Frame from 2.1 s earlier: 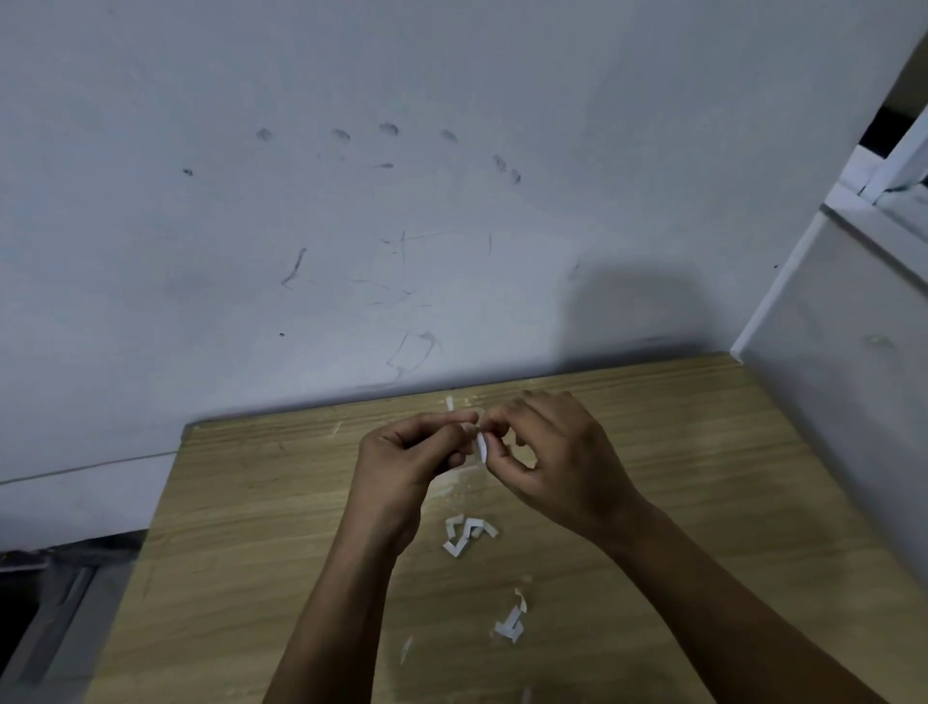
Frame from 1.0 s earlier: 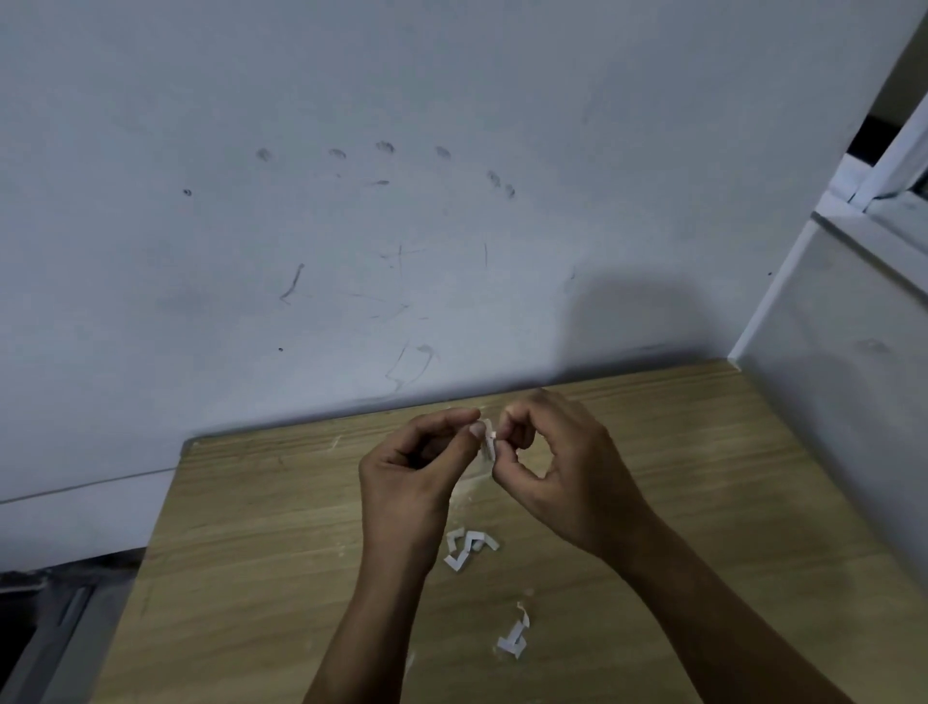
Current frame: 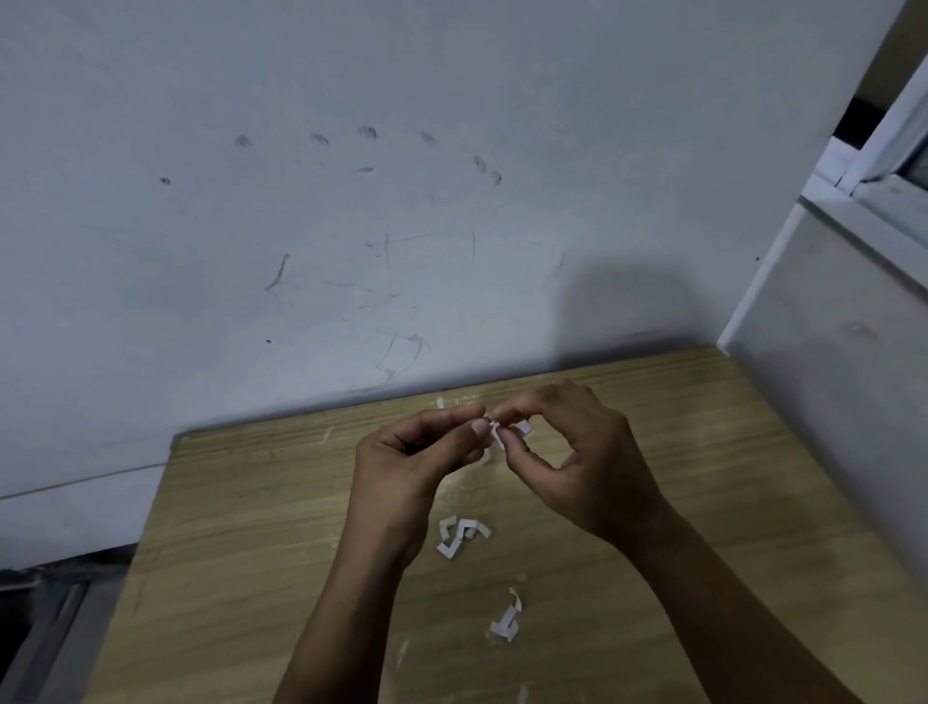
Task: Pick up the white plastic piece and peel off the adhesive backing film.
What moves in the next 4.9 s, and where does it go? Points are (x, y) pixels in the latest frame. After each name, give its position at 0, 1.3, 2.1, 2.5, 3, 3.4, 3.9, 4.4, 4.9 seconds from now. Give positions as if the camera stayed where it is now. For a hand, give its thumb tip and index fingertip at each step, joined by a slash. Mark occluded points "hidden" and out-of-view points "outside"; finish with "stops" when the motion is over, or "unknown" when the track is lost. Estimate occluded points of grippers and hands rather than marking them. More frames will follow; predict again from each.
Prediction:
translucent white corner protector: (489, 428) (478, 424) (489, 429) (462, 415) (454, 408) (478, 427) (488, 419) (481, 419) (475, 412)
white backing film: (509, 431) (497, 433) (505, 448) (479, 426) (481, 427) (491, 423) (497, 427) (487, 435) (490, 422)
left hand: (480, 430)/(481, 413) (471, 424)/(472, 410) (483, 433)/(482, 420) (458, 417)/(462, 411) (454, 401)/(453, 385) (470, 428)/(484, 416) (479, 432)/(487, 405) (483, 414)/(488, 400) (461, 412)/(451, 419)
right hand: (504, 433)/(503, 418) (501, 440)/(518, 396) (487, 434)/(528, 424) (481, 430)/(506, 406) (493, 432)/(506, 407) (501, 420)/(501, 405) (504, 418)/(502, 409) (505, 432)/(507, 430) (506, 432)/(513, 432)

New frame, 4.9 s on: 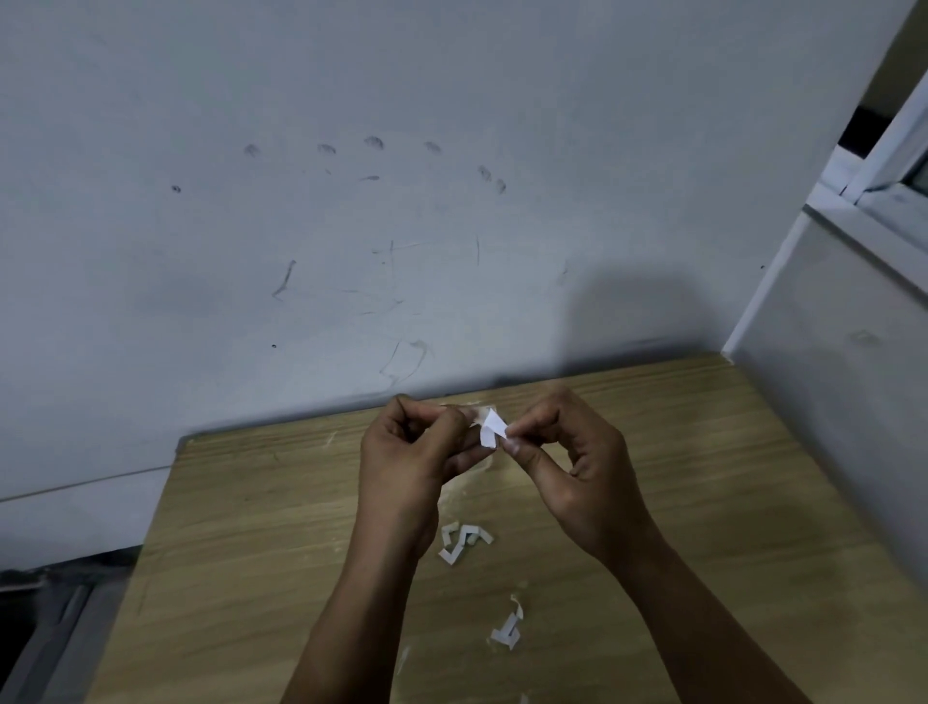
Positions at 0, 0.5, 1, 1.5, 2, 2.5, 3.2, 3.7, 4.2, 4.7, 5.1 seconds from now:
translucent white corner protector: (477, 418) (487, 438) (489, 433) (480, 432) (486, 432) (496, 435) (496, 436) (496, 436) (478, 443) (483, 438) (493, 437)
white backing film: (492, 428) (500, 446) (497, 432) (485, 422) (495, 426) (505, 427) (504, 428) (501, 428) (490, 432) (490, 428) (507, 430)
left hand: (463, 419)/(453, 425) (485, 437)/(484, 425) (479, 436)/(495, 420) (470, 432)/(475, 422) (478, 433)/(479, 427) (486, 435)/(490, 431) (481, 441)/(491, 427) (492, 438)/(491, 430) (473, 443)/(482, 430) (478, 439)/(486, 434) (495, 440)/(500, 438)
right hand: (507, 438)/(515, 438) (503, 444)/(512, 433) (510, 422)/(513, 413) (512, 425)/(490, 418) (491, 428)/(491, 426) (504, 429)/(497, 428) (500, 431)/(502, 433) (503, 431)/(502, 438) (492, 436)/(486, 441) (491, 430)/(486, 436) (508, 435)/(512, 434)

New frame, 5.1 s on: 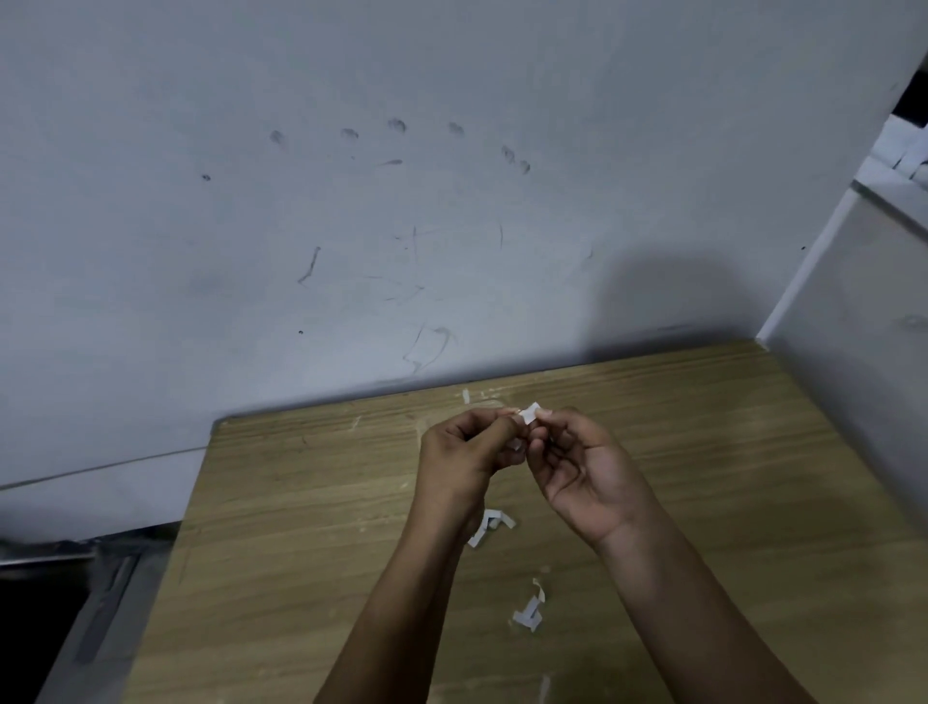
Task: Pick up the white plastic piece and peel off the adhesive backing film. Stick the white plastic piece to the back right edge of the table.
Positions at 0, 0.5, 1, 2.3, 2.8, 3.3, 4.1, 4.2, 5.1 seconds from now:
translucent white corner protector: (516, 421) (495, 470) (487, 535) (481, 584) (497, 597) (553, 578) (761, 378) (768, 363) (762, 337)
white backing film: (531, 414) (558, 442) (529, 553) (526, 615) (526, 615) (526, 615) hidden hidden hidden
left hand: (518, 424)/(523, 422) (492, 474)/(496, 457) (485, 538)/(494, 527) (483, 576)/(493, 567) (497, 597)/(508, 579) (549, 566)/(549, 559) (755, 378)/(747, 374) (759, 367)/(754, 364) (749, 337)/(749, 337)
right hand: (532, 419)/(536, 418) (562, 448)/(565, 441) (538, 565)/(530, 560) (586, 596)/(585, 608) (548, 630)/(541, 625) (559, 596)/(561, 580) (771, 384)/(763, 379) (778, 366)/(771, 363) (768, 347)/(767, 350)

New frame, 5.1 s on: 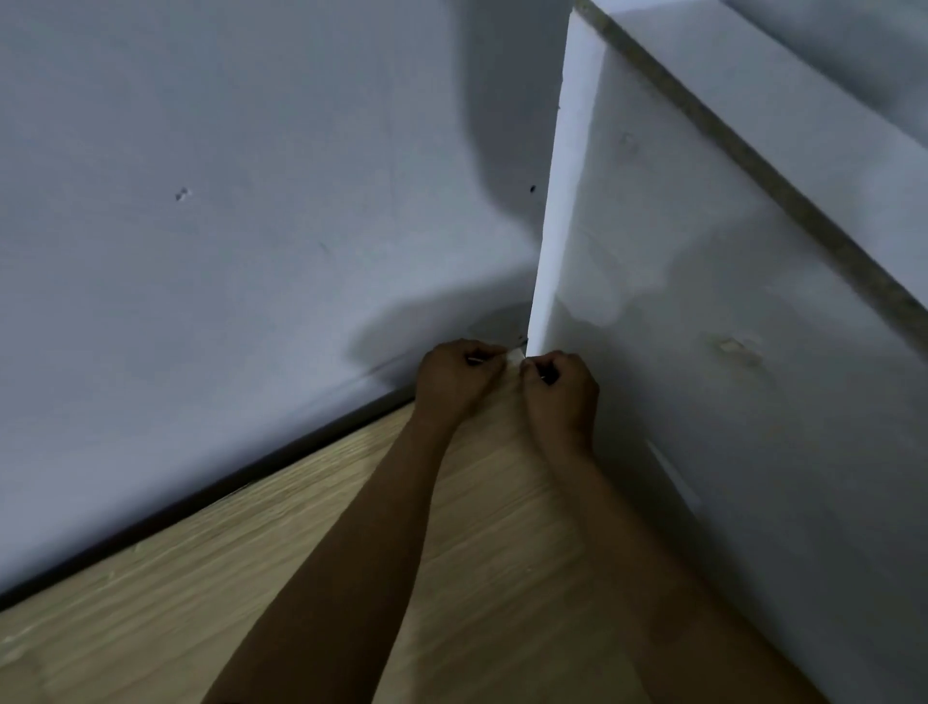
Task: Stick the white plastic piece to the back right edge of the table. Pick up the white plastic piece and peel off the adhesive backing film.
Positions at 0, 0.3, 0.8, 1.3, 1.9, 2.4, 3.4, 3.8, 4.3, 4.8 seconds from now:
left hand: (499, 356)/(503, 350) (502, 354)/(490, 370) (505, 357)/(503, 368) (519, 344)/(505, 370) (512, 350)/(489, 371) (506, 355)/(486, 362) (438, 426)/(441, 385) outside/(323, 633) outside outside
right hand: (530, 367)/(529, 373) (533, 365)/(532, 377) (500, 344)/(519, 359) (521, 363)/(515, 377) (517, 344)/(518, 376) (521, 346)/(519, 371) (552, 441)/(545, 399) (455, 663)/(429, 618) outside outside

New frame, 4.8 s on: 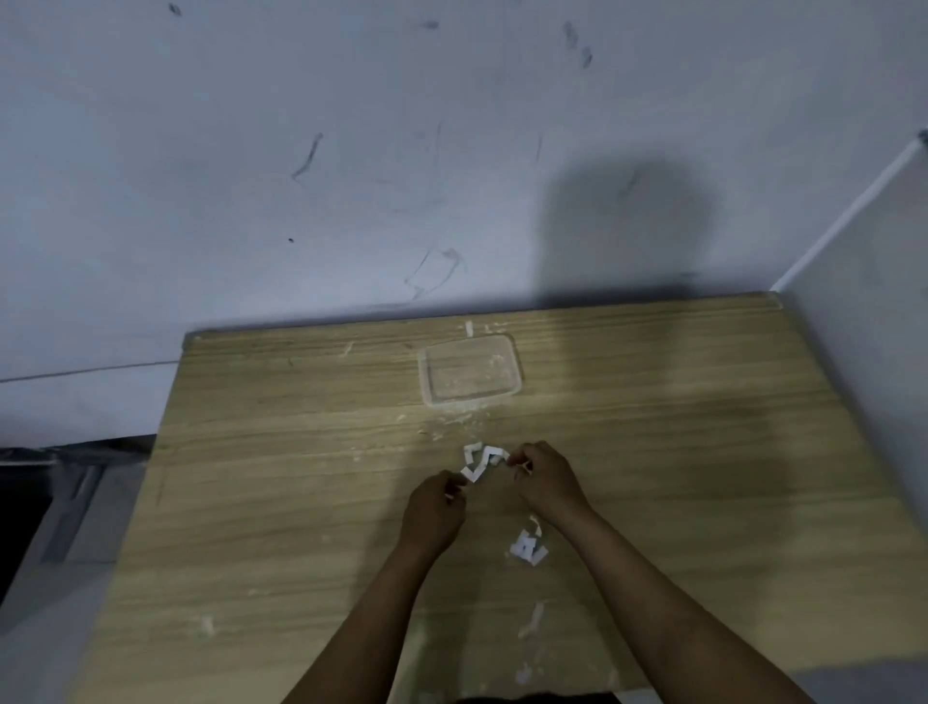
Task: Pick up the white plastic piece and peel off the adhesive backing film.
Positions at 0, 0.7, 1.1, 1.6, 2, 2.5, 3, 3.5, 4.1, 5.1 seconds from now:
translucent white corner protector: (473, 473) (473, 492) (472, 502) (522, 480) (570, 498) (538, 517) (479, 559) (492, 534) (500, 512) (485, 489)
left hand: (457, 494)/(466, 483) (443, 511)/(448, 500) (464, 506)/(468, 501) (523, 490)/(522, 481) (575, 505)/(570, 496) (546, 522)/(542, 516) (481, 560)/(479, 558) (489, 540)/(487, 529) (496, 519)/(505, 505) (478, 482)/(475, 480)
right hand: (520, 468)/(509, 465) (482, 503)/(491, 500) (473, 515)/(482, 501) (532, 490)/(534, 480) (588, 510)/(582, 501) (585, 523)/(583, 520) (544, 560)/(536, 553) (521, 539)/(515, 532) (508, 523)/(503, 516) (493, 493)/(489, 487)

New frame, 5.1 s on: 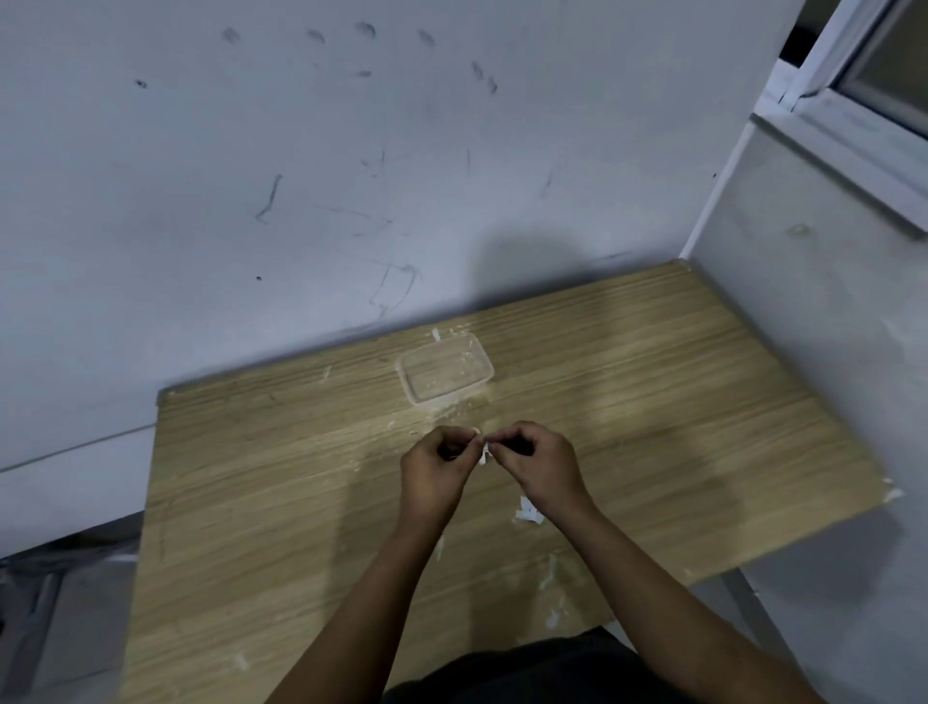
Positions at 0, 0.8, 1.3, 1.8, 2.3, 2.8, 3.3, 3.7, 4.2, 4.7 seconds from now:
translucent white corner protector: (484, 449) (487, 434) (485, 427) (488, 423) (486, 416) (481, 415) (513, 431) (548, 465) (600, 470) (606, 454)
white backing film: hidden hidden hidden hidden hidden (467, 410) (458, 440) (506, 482) (529, 495) hidden
left hand: (478, 439)/(475, 439) (487, 441)/(484, 443) (477, 428)/(484, 437) (487, 426)/(485, 429) (477, 418)/(482, 422) (457, 412)/(471, 411) (450, 435)/(452, 442) (502, 480)/(508, 490) (523, 498)/(532, 496) (539, 508)/(535, 516)
right hand: (493, 447)/(488, 442) (489, 423)/(485, 431) (489, 423)/(483, 426) (491, 424)/(489, 425) (489, 416)/(483, 419) (487, 410)/(483, 414) (525, 424)/(524, 427) (562, 465)/(560, 457) (614, 471)/(609, 461) (622, 453)/(612, 445)

